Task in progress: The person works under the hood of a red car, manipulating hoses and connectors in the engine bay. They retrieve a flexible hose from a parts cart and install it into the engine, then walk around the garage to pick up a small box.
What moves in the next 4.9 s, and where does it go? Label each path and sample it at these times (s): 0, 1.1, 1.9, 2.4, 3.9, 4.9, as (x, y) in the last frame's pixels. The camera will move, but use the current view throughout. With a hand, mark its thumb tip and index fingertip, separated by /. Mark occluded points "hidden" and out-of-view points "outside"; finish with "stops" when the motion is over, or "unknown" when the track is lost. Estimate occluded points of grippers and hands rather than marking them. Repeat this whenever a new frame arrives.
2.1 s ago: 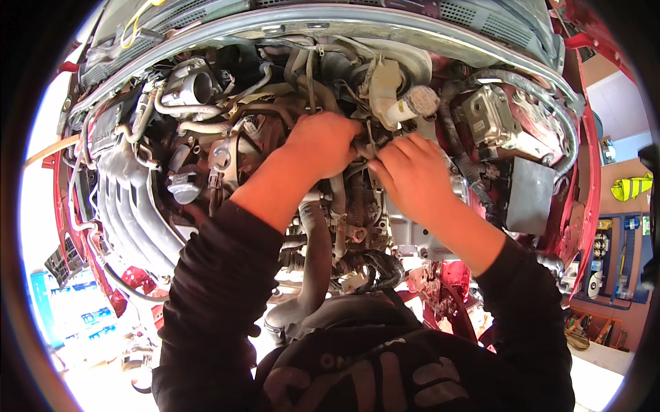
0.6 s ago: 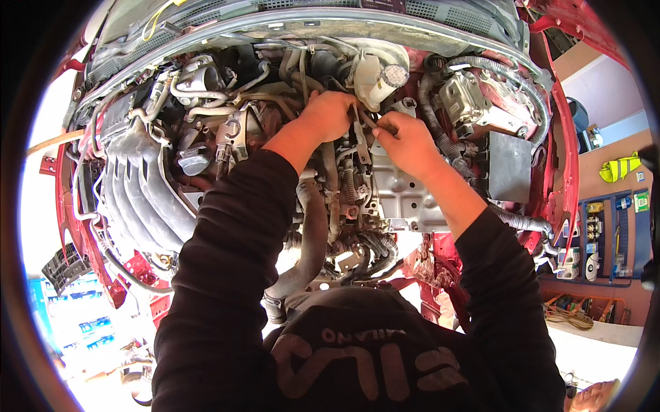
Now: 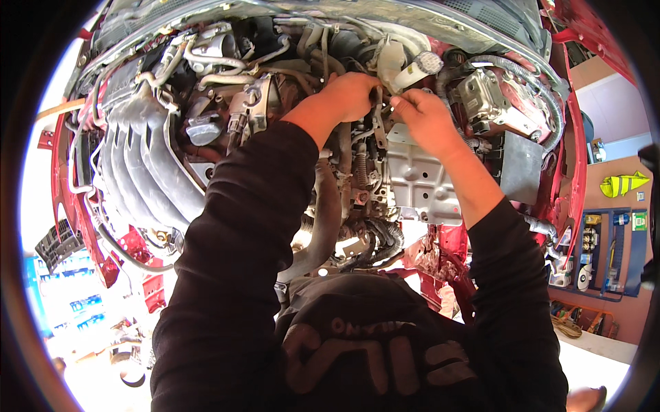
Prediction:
short rubber hose: (384, 106) (412, 101) (391, 110) (386, 110) (384, 111) (379, 126)
left hand: (372, 100)/(380, 93) (380, 105)/(388, 100) (385, 127)/(386, 129) (388, 127)/(376, 99) (384, 118)/(377, 100) (387, 124)/(384, 107)
right hand: (392, 101)/(398, 107) (416, 111)/(416, 111) (402, 104)/(403, 105) (396, 114)/(407, 120) (404, 124)/(383, 109) (402, 123)/(384, 119)

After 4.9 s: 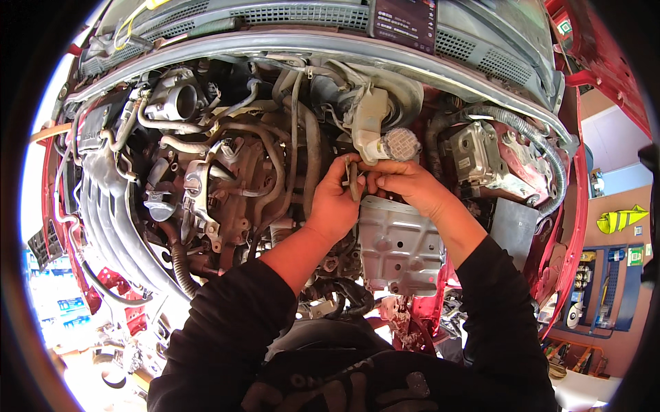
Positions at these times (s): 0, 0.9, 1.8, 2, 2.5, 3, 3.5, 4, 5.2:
short rubber hose: (354, 181) (352, 181) (354, 179) (355, 179) (361, 177) (367, 170) (368, 170) (351, 169) (343, 168)
left hand: (363, 179)/(362, 160) (361, 176)/(357, 160) (355, 180)/(353, 157) (355, 180)/(355, 159) (354, 180)/(352, 156) (362, 176)/(356, 154) (364, 178)/(364, 155) (353, 163)/(352, 150) (332, 167)/(339, 165)
right hand: (379, 181)/(361, 173) (379, 181)/(362, 178) (359, 177)/(347, 160) (360, 178)/(353, 162) (366, 191)/(378, 189) (379, 180)/(388, 185) (375, 183)/(386, 190) (461, 241)/(469, 229) (454, 237)/(464, 235)

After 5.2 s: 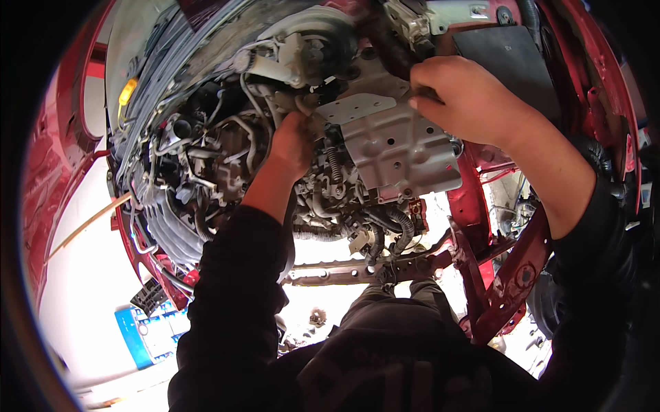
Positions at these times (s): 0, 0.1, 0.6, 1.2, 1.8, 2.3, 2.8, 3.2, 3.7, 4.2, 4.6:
short rubber hose: (304, 106) (305, 105) (329, 105) hidden hidden (320, 98) stops
left hand: (302, 112)/(312, 107) (306, 107)/(316, 102) (322, 99)/(330, 103) (242, 147)/(256, 127) (321, 91)/(306, 70) (316, 56)/(344, 69) (332, 53)/(359, 71) (345, 58)/(356, 65) (331, 77)/(338, 74) (329, 69)/(341, 75) (337, 67)/(347, 74)
right hand: (418, 99)/(431, 93) (420, 98)/(431, 91) (436, 113)/(441, 103) (378, 107)/(374, 84) (352, 155)/(354, 150) (339, 121)/(349, 112) (350, 106)/(367, 106) (348, 105)/(368, 108) (349, 104)/(372, 112) (346, 110)/(355, 109) (354, 108)/(364, 106)

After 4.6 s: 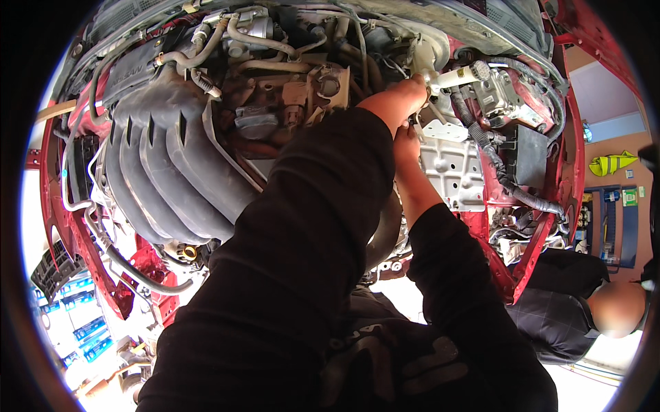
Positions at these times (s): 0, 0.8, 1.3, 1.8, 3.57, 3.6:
left hand: (425, 85)/(418, 92) (426, 83)/(422, 93) (422, 78)/(425, 95) stops

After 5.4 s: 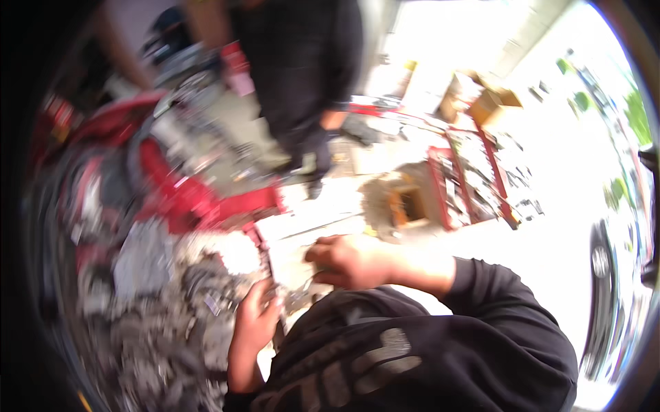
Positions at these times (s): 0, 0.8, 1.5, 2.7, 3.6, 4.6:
open cardboard box: (483, 100) (483, 100) (483, 100) (483, 100) (496, 105) (491, 106)
left hand: (288, 296)/(284, 277) (401, 250)/(395, 235) (399, 245)/(388, 240) (397, 252)/(386, 248) (389, 284)/(379, 282) (400, 288)/(388, 289)
right hand: (332, 275)/(322, 254) (492, 240)/(494, 237) (515, 194)/(516, 195) (535, 189)/(533, 190) (497, 101)/(498, 106) (491, 105)/(493, 106)

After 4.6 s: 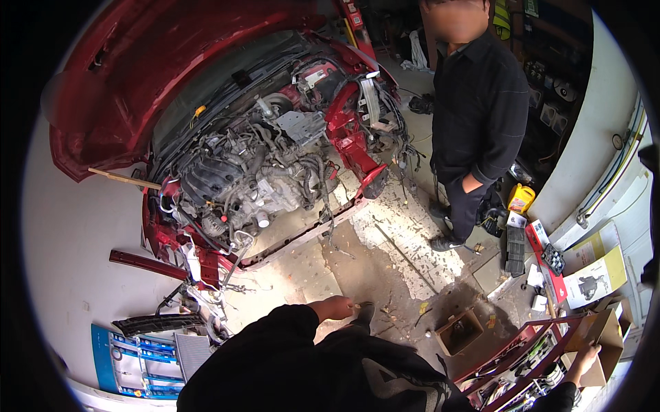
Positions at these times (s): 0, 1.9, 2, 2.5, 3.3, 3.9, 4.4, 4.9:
left hand: (353, 314)/(352, 307) (368, 261)/(368, 258) (372, 281)/(374, 277) (389, 313)/(391, 305) (412, 317)/(415, 310) (392, 325)/(391, 316) (387, 326)/(389, 318) (366, 311)/(366, 302)
right hand: (594, 338)/(595, 344) (405, 408)/(411, 409) outside outside outside outside outside (552, 385)/(566, 370)

